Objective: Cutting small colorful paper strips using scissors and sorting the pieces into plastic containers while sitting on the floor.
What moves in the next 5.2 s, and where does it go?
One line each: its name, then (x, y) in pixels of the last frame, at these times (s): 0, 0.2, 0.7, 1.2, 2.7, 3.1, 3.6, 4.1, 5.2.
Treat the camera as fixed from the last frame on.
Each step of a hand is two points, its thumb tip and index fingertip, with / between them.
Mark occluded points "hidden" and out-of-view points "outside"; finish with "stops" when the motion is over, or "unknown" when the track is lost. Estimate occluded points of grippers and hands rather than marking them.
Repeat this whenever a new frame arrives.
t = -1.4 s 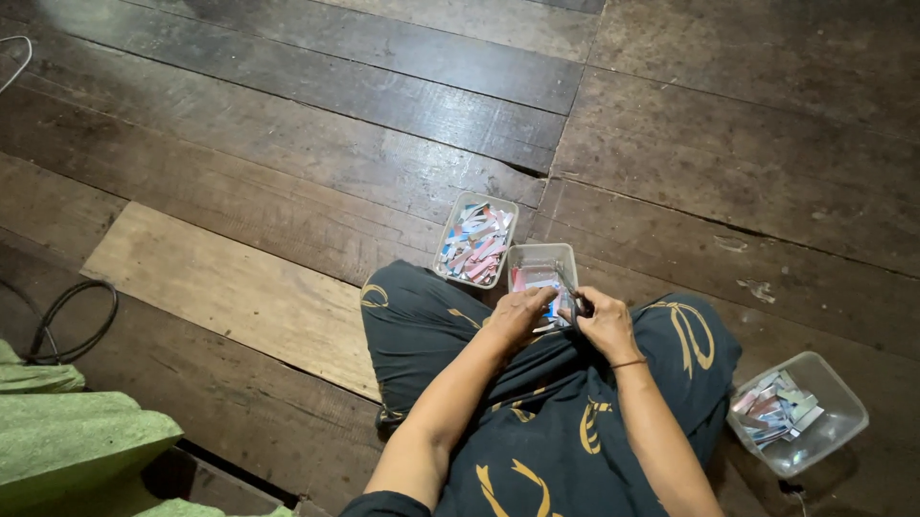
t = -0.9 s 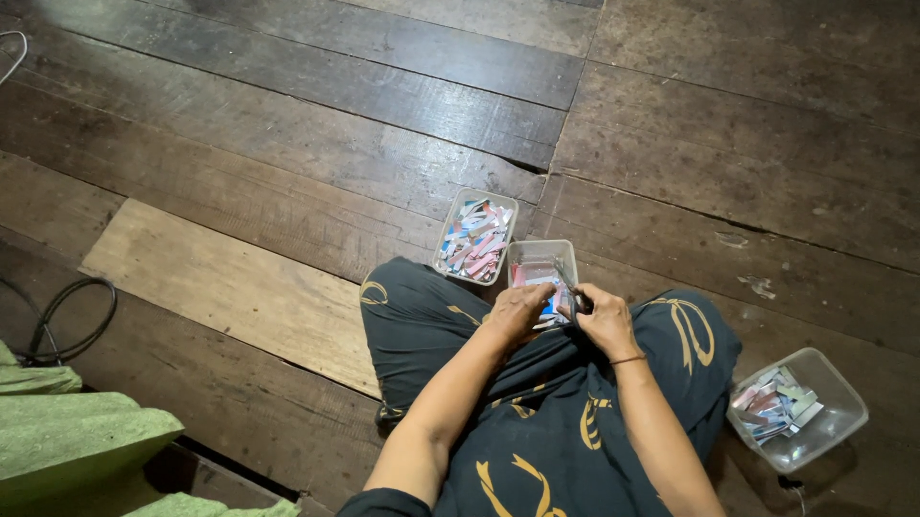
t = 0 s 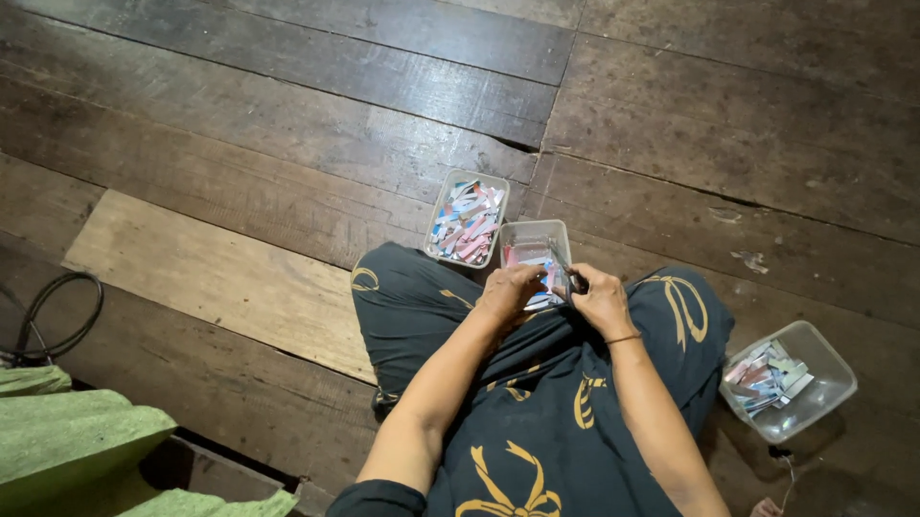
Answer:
black-handled scissors: (568, 274) (568, 275) (567, 272) (554, 283) stops
left hand: (545, 284)/(546, 273) (546, 282)/(544, 268) (528, 271)/(528, 256) (535, 270)/(534, 264) (541, 276)/(541, 271) (536, 270)/(534, 248) (535, 277)/(528, 259) (537, 277)/(529, 262) (534, 271)/(525, 252)
right hand: (568, 289)/(564, 268) (568, 288)/(564, 266) (569, 290)/(566, 266) (542, 293)/(554, 276) (546, 293)/(550, 281) (544, 292)/(556, 278) (547, 303)/(557, 284) (548, 304)/(557, 289) (541, 298)/(554, 282)

